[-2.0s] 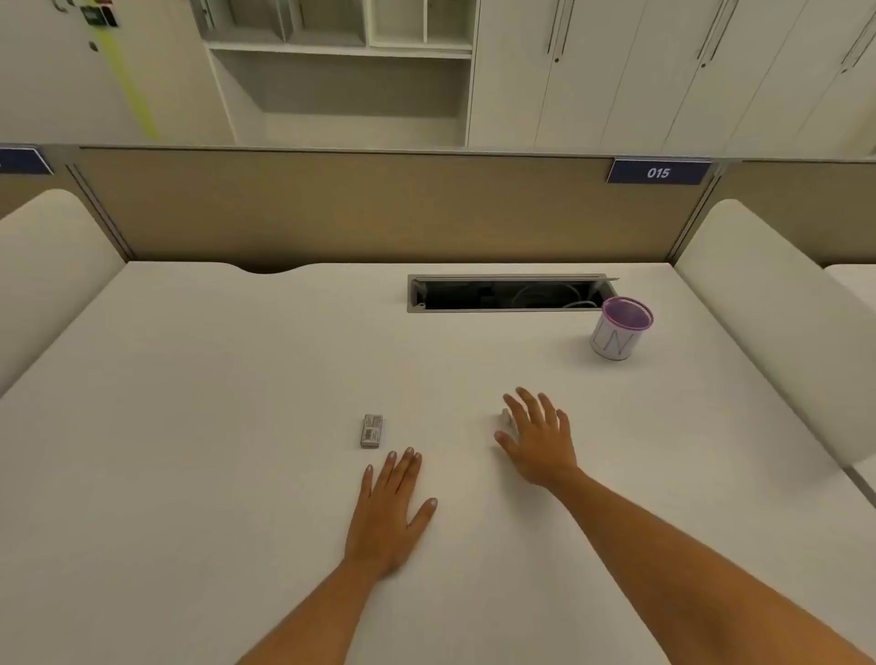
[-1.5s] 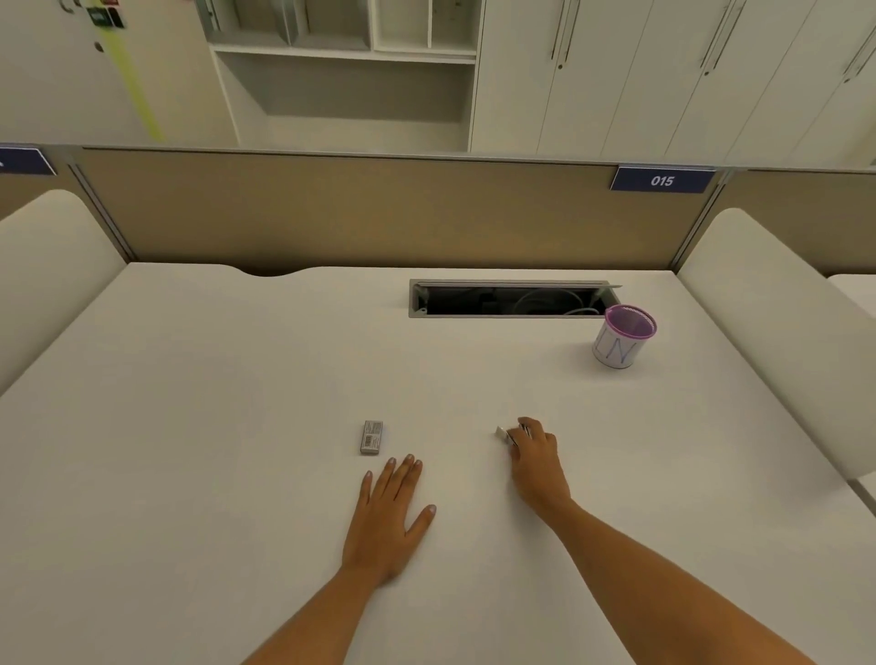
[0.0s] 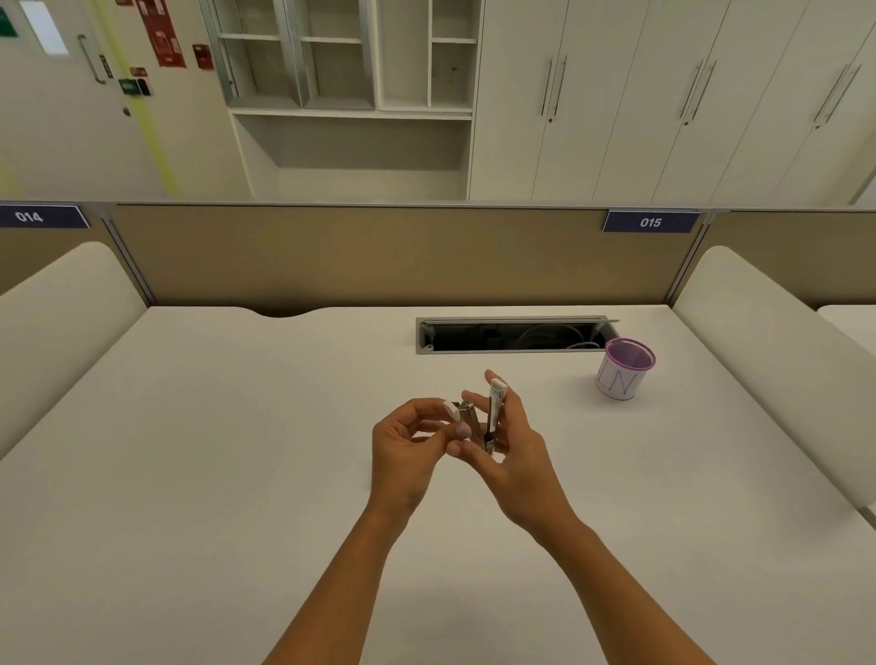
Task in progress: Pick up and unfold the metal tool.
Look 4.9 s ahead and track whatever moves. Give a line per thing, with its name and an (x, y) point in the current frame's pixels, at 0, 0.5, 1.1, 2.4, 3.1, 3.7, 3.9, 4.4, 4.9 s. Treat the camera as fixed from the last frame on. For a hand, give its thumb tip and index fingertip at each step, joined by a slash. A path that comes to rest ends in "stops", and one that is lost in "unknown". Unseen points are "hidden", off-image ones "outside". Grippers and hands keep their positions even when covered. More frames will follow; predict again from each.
left hand: (466, 420)/(456, 407) (489, 437)/(460, 371) (487, 447)/(477, 389) (495, 439)/(490, 397) (497, 424)/(488, 392) (494, 417)/(475, 388) (505, 418)/(478, 379) (474, 395)/(476, 386) (474, 401)/(477, 409)
right hand: (448, 438)/(479, 372) (464, 442)/(464, 400) (466, 444)/(454, 403) (460, 444)/(453, 412) (464, 434)/(460, 408) (463, 438)/(462, 405) (470, 431)/(483, 395) (477, 422)/(473, 399) (491, 414)/(481, 407)

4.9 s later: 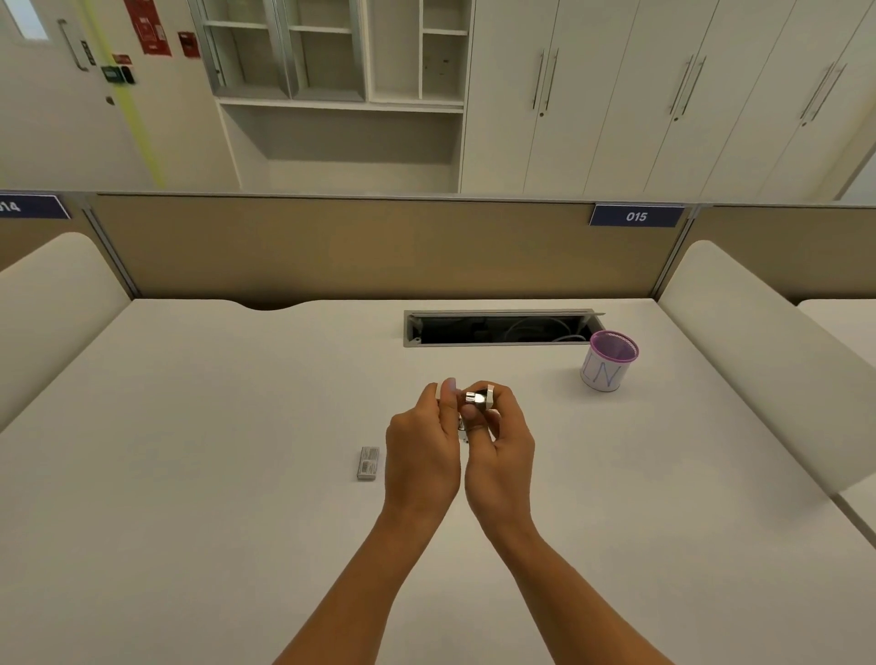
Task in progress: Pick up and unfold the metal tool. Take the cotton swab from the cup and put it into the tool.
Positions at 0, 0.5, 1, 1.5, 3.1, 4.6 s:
small white and metal stapler: (471, 402) (475, 406) (476, 415) (444, 360) (424, 404) (436, 418)
left hand: (453, 389)/(458, 398) (389, 390)/(428, 392) (439, 385)/(454, 395) (434, 384)/(439, 374) (400, 361)/(423, 348) (410, 392)/(418, 411)
right hand: (471, 403)/(460, 395) (533, 375)/(519, 367) (515, 359)/(507, 330) (469, 346)/(469, 329) (455, 364)/(437, 360) (497, 364)/(536, 363)

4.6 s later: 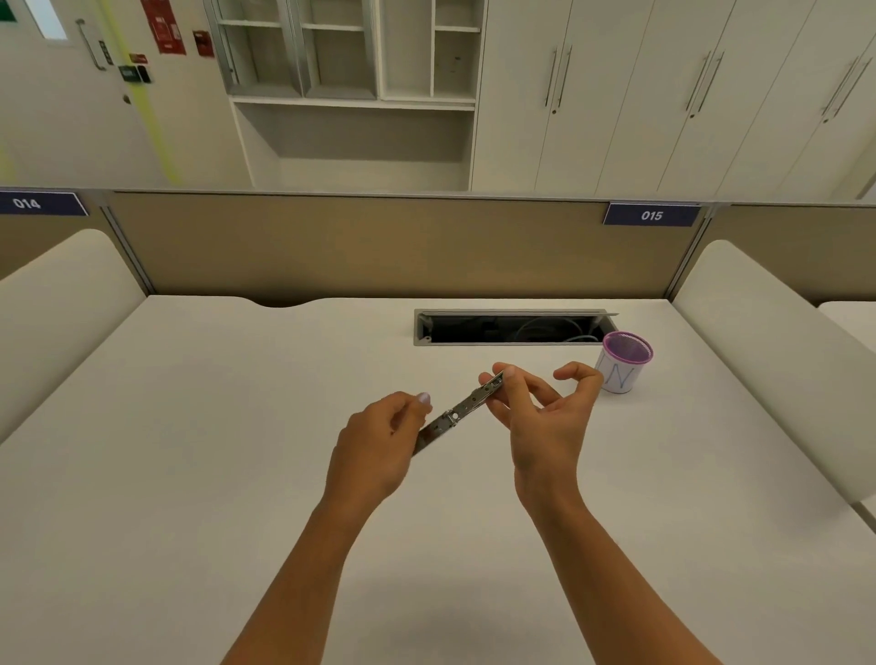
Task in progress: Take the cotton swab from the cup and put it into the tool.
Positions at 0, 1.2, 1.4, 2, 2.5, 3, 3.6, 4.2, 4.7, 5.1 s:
small white and metal stapler: (449, 418) (459, 433) (453, 443) (454, 424) (462, 416) (481, 438) (440, 456) (433, 465) (434, 459) (441, 445)
left hand: (423, 392)/(430, 411) (460, 401)/(480, 409) (449, 412)/(455, 383) (458, 429)/(449, 413) (463, 415)/(460, 408) (490, 442)/(480, 454) (443, 417)/(471, 423) (447, 427)/(467, 440) (447, 421)/(470, 427) (453, 412)/(478, 419)
right hand: (511, 365)/(551, 364) (480, 389)/(524, 371) (485, 393)/(526, 380) (487, 396)/(504, 385) (480, 422)/(464, 413) (512, 419)/(480, 401) (458, 413)/(463, 393) (453, 422)/(458, 410) (450, 416)/(462, 411) (489, 394)/(500, 394)

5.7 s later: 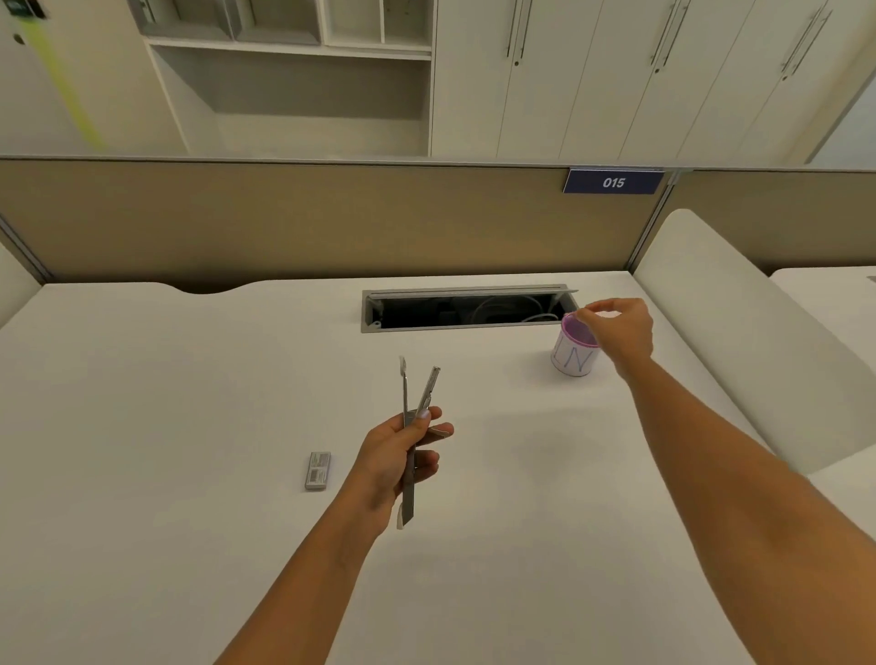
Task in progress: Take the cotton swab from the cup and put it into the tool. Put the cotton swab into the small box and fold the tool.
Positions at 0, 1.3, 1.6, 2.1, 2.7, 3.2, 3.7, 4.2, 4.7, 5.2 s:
small white and metal stapler: (412, 441) (406, 465) (407, 466) (437, 472) stops
small grey staple box: (318, 470) (318, 470) (318, 470) (318, 470) (318, 470) (321, 477) (330, 526) (338, 549) stops
left hand: (428, 411)/(443, 413) (414, 442)/(424, 444) (419, 457)/(421, 467) (452, 463)/(430, 475) (409, 472)/(390, 461) (320, 505)/(306, 466) (318, 549)/(325, 521) (307, 556)/(331, 548) stops
right hand: (573, 310)/(588, 310) (426, 433)/(440, 432) (406, 507)/(421, 495) (472, 500)/(461, 492) (464, 494)/(451, 478) (390, 537)/(375, 501) (381, 540)/(374, 500) (362, 552)/(354, 520) (368, 542)/(366, 535) (361, 544)/(371, 549)

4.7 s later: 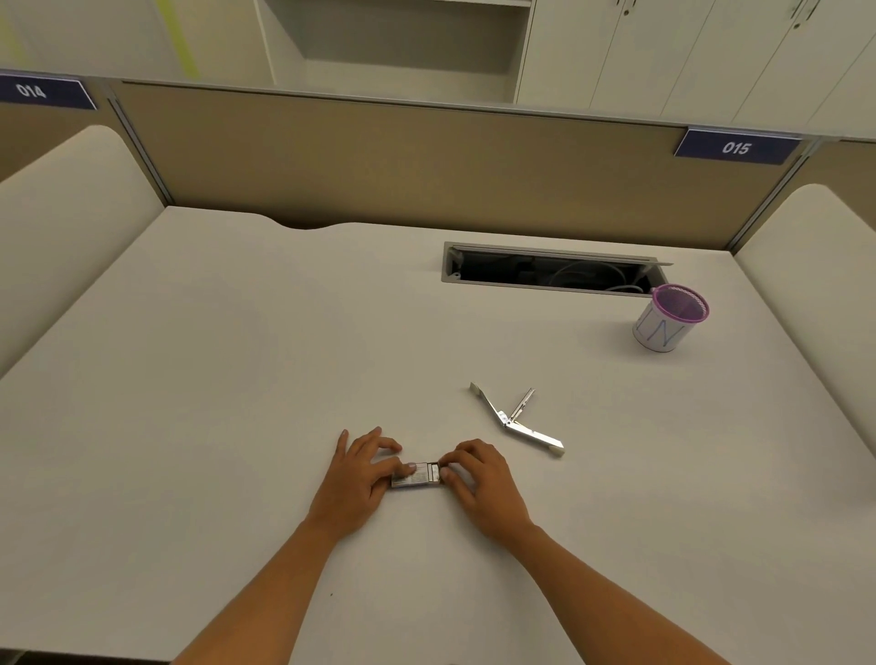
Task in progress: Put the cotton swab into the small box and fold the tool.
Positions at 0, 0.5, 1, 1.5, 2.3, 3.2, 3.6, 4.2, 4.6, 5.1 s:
small white and metal stapler: (513, 422) (513, 422) (513, 422) (513, 422) (513, 422) (513, 422) (513, 422) (513, 422) (513, 422) (481, 428)
small grey staple box: (415, 474) (414, 475) (416, 474) (416, 474) (417, 473) (378, 409) (386, 406) stops
short strip of staples: hidden hidden (449, 458) (451, 457) (449, 458) (447, 456) (447, 457) (507, 447) (571, 435) (538, 464)
left hand: (384, 474)/(406, 471) (385, 475)/(406, 472) (383, 474)/(406, 470) (383, 475)/(408, 469) (409, 487)/(418, 463) (395, 442)/(371, 402) (390, 434)/(376, 403) (460, 439)/(459, 409) (537, 443)/(531, 423) (473, 454)/(476, 435)
right hand: (443, 467)/(440, 462) (435, 469)/(443, 475) (449, 457)/(453, 464) (451, 461)/(454, 466) (437, 465)/(442, 468) (452, 461)/(447, 440) (441, 464)/(454, 444) (493, 444)/(497, 435) (560, 435)/(571, 425) (524, 464)/(528, 457)

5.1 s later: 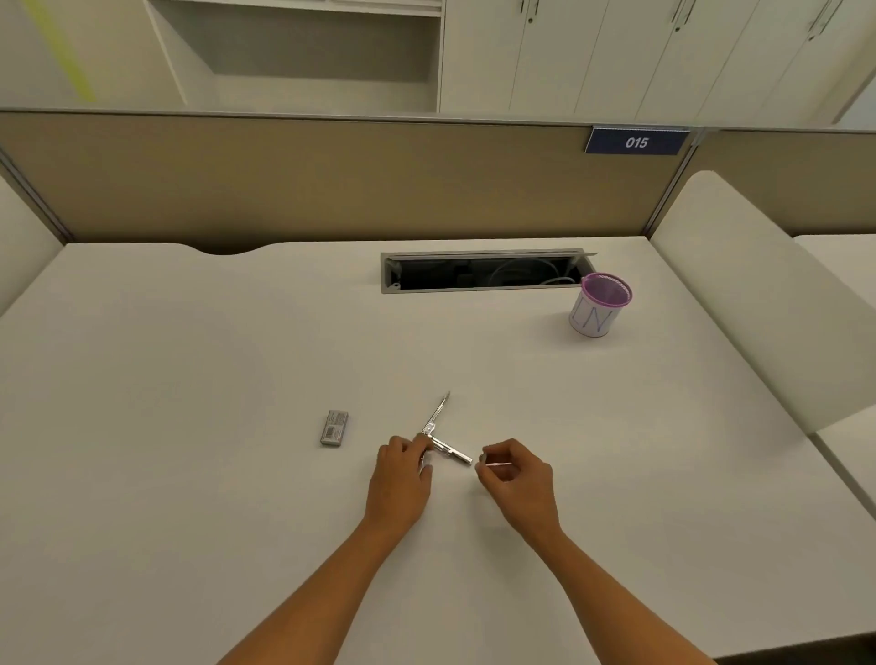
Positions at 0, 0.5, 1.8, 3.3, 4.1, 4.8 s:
small white and metal stapler: (435, 436) (435, 456) (449, 497) (443, 495) (435, 503) (431, 511)
short strip of staples: (493, 463) (470, 474) hidden (493, 481) (488, 500) (478, 501)
left hand: (430, 464)/(431, 445) (424, 479)/(430, 476) (444, 506)/(435, 473) (432, 507)/(428, 479) (419, 516)/(418, 489) (416, 522)/(412, 493)
right hand: (479, 466)/(483, 458) (453, 478)/(462, 470) (454, 476)/(463, 475) (479, 482)/(484, 481) (496, 506)/(487, 498) (482, 501)/(481, 499)

